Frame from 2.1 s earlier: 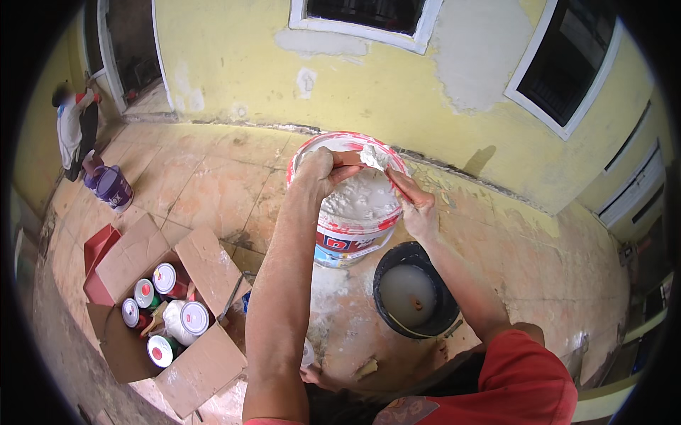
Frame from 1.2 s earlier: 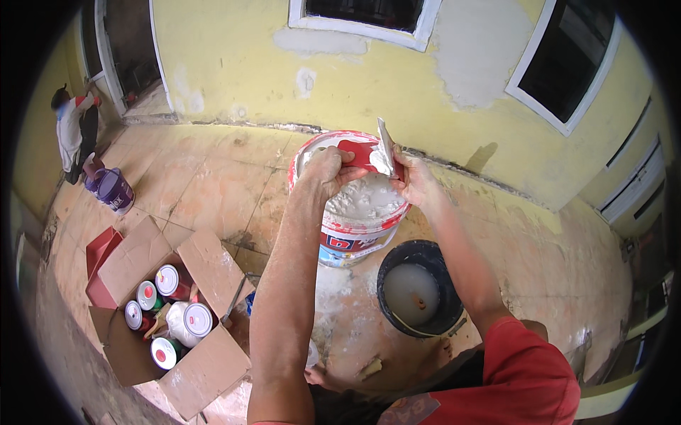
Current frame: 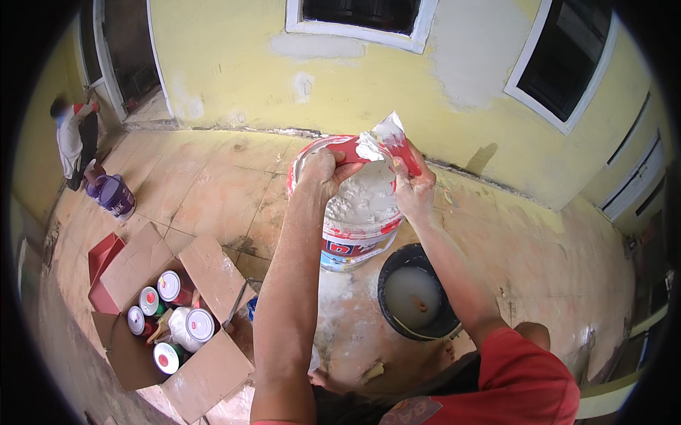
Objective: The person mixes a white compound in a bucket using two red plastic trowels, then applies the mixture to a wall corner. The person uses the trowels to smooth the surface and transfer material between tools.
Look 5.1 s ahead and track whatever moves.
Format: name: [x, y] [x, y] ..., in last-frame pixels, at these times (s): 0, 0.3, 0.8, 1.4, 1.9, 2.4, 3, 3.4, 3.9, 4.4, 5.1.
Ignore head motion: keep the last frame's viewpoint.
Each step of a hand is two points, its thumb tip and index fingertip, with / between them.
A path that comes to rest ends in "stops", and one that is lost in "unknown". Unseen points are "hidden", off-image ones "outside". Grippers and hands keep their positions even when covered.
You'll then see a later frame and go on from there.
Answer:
red plastic trowel: [353, 151] [357, 146] [361, 127] [344, 139] [328, 157] [292, 154] [292, 149] [277, 142] [292, 146] [287, 151] [291, 153]
red plastic trowel: [396, 146] [393, 168] [388, 180] [367, 173] [379, 151] [414, 196] [341, 217] [339, 170] [359, 199] [360, 176] [350, 169]
left hand: [340, 154]/[347, 144] [342, 150]/[349, 144] [345, 130]/[352, 130] [342, 148]/[339, 139] [321, 160]/[324, 151] [285, 151]/[290, 151] [283, 149]/[288, 148] [265, 146]/[273, 143] [278, 148]/[285, 146] [278, 150]/[284, 149] [283, 153]/[288, 152]
right hand: [397, 160]/[400, 139] [393, 176]/[390, 148] [392, 187]/[385, 159] [382, 200]/[377, 172] [389, 162]/[389, 151] [433, 188]/[410, 191] [361, 217]/[356, 215] [343, 167]/[350, 159] [375, 202]/[364, 196] [374, 179]/[360, 172] [372, 173]/[368, 164]

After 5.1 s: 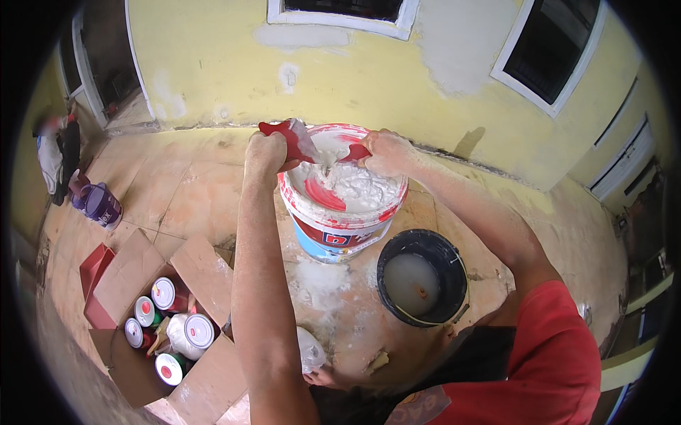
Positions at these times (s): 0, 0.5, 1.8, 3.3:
red plastic trowel: [292, 140] [295, 142] [263, 160] [315, 150]
red plastic trowel: [352, 155] [392, 129] [303, 134] [358, 164]
left hand: [284, 141]/[288, 140] [281, 138]/[287, 141] [244, 150]/[249, 156] [287, 136]/[289, 147]
right hand: [375, 158]/[370, 150] [395, 126]/[399, 118] [317, 139]/[312, 139] [373, 166]/[360, 163]

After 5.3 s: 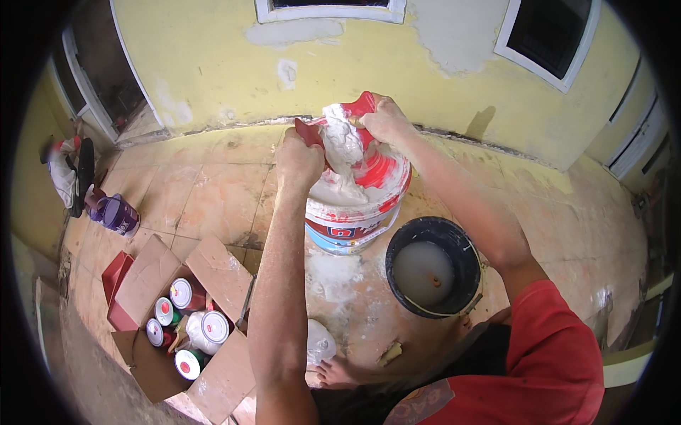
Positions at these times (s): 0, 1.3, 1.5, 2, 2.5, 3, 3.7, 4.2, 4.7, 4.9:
red plastic trowel: [313, 141] [311, 136] [300, 137] [310, 131] [294, 134] [283, 131] [305, 124] [290, 130] [285, 128] [275, 134]
red plastic trowel: [353, 115] [345, 150] [347, 134] [338, 153] [338, 135] [332, 117] [351, 142] [394, 176] [341, 140] [341, 159]
left hand: [312, 145]/[301, 137] [306, 141]/[297, 125] [289, 145]/[287, 127] [294, 139]/[291, 119] [284, 142]/[279, 123] [272, 142]/[264, 126] [294, 132]/[286, 117] [279, 137]/[269, 123] [276, 136]/[266, 122] [263, 140]/[252, 127]
right hand: [351, 120]/[361, 108] [359, 151]/[348, 146] [361, 134]/[350, 129] [351, 148]/[339, 146] [362, 142]/[360, 133] [344, 118]/[345, 109] [371, 144]/[360, 139] [412, 183]/[392, 187] [358, 145]/[348, 141] [353, 155]/[341, 152]

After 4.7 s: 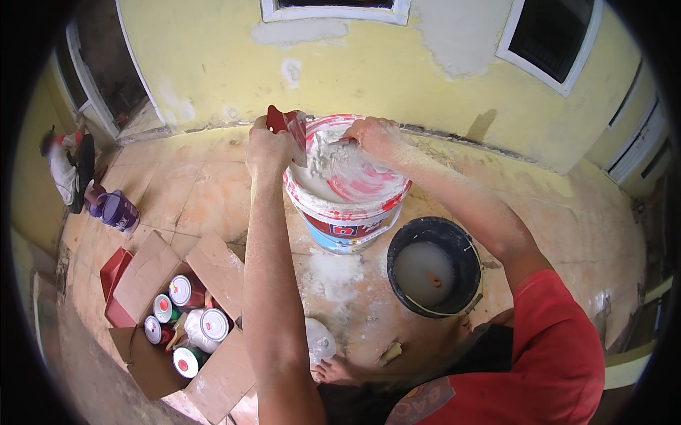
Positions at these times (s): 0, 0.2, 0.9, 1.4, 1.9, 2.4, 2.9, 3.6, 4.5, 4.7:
red plastic trowel: [288, 129] [278, 134] [274, 137] [270, 136] [293, 139] [285, 146] [277, 159] [296, 159] [286, 159] [292, 157]
red plastic trowel: [343, 142] [343, 161] [323, 159] [344, 134] [348, 140] [336, 130] [311, 116] [367, 165] [353, 148] [346, 154]
left hand: [279, 136]/[269, 122] [266, 140]/[255, 127] [265, 144]/[254, 132] [277, 134]/[263, 136] [302, 149]/[291, 146] [279, 143]/[280, 145] [268, 149]/[266, 156] [284, 149]/[282, 157] [277, 150]/[277, 157] [281, 145]/[280, 152]
right hand: [360, 148]/[350, 143] [355, 157]/[343, 154] [338, 163]/[329, 158] [356, 139]/[350, 129] [361, 144]/[364, 134] [345, 131]/[349, 123] [320, 121]/[317, 113] [386, 157]/[367, 155] [367, 147]/[351, 144] [360, 156]/[351, 152]

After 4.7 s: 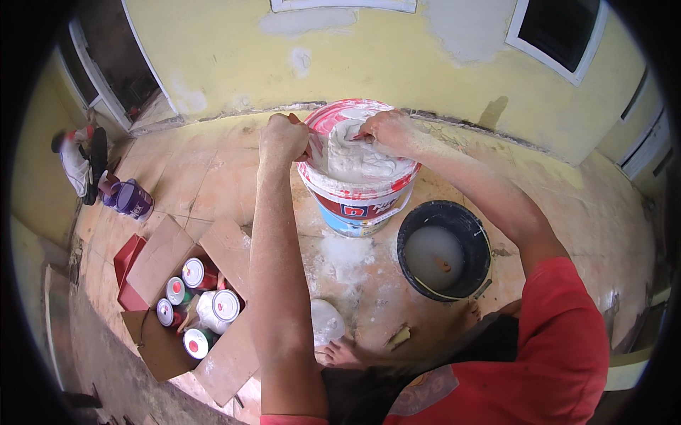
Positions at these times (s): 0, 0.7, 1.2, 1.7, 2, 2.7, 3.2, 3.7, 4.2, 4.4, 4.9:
red plastic trowel: [306, 138] [304, 139] [315, 126] [325, 113] [326, 110] [315, 124] [310, 132] [292, 129] [280, 132] [317, 130] [347, 130]
red plastic trowel: [360, 136] [346, 135] [421, 131] [366, 100] [357, 106] [375, 121] [406, 113] [373, 101] [348, 134] [395, 100] [399, 125]
left hand: [295, 126]/[295, 133] [292, 128]/[292, 135] [324, 130]/[314, 127] [322, 116]/[312, 100] [314, 112]/[311, 94] [303, 124]/[297, 108] [301, 126]/[294, 123] [278, 123]/[280, 125] [269, 127]/[269, 130] [306, 123]/[300, 124] [336, 124]/[331, 122]
right hand: [373, 137]/[365, 134] [357, 140]/[349, 134] [413, 125]/[420, 127] [369, 103]/[376, 92] [373, 116]/[359, 109] [391, 126]/[374, 119] [406, 108]/[413, 108] [370, 99]/[374, 91] [359, 133]/[343, 131] [398, 96]/[396, 84] [393, 119]/[397, 118]

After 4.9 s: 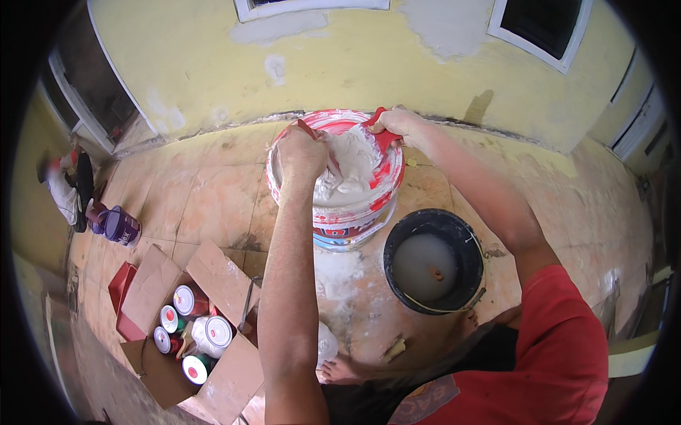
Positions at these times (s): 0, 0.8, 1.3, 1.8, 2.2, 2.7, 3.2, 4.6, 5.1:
red plastic trowel: [321, 147] [319, 140] [325, 127] [303, 126] [322, 120] [308, 84] hidden hidden hidden
red plastic trowel: [378, 134] [365, 116] [376, 142] [387, 111] [384, 106] [441, 142] hidden hidden hidden
left hand: [309, 141]/[304, 139] [306, 144]/[311, 141] [310, 130]/[314, 129] [288, 132]/[292, 130] [305, 122]/[309, 118] [291, 89]/[288, 82] unknown
right hand: [370, 128]/[375, 127] [376, 126]/[368, 110] [375, 154]/[367, 128] [393, 132]/[390, 119] [401, 105]/[397, 97] [462, 145]/[455, 137] unknown

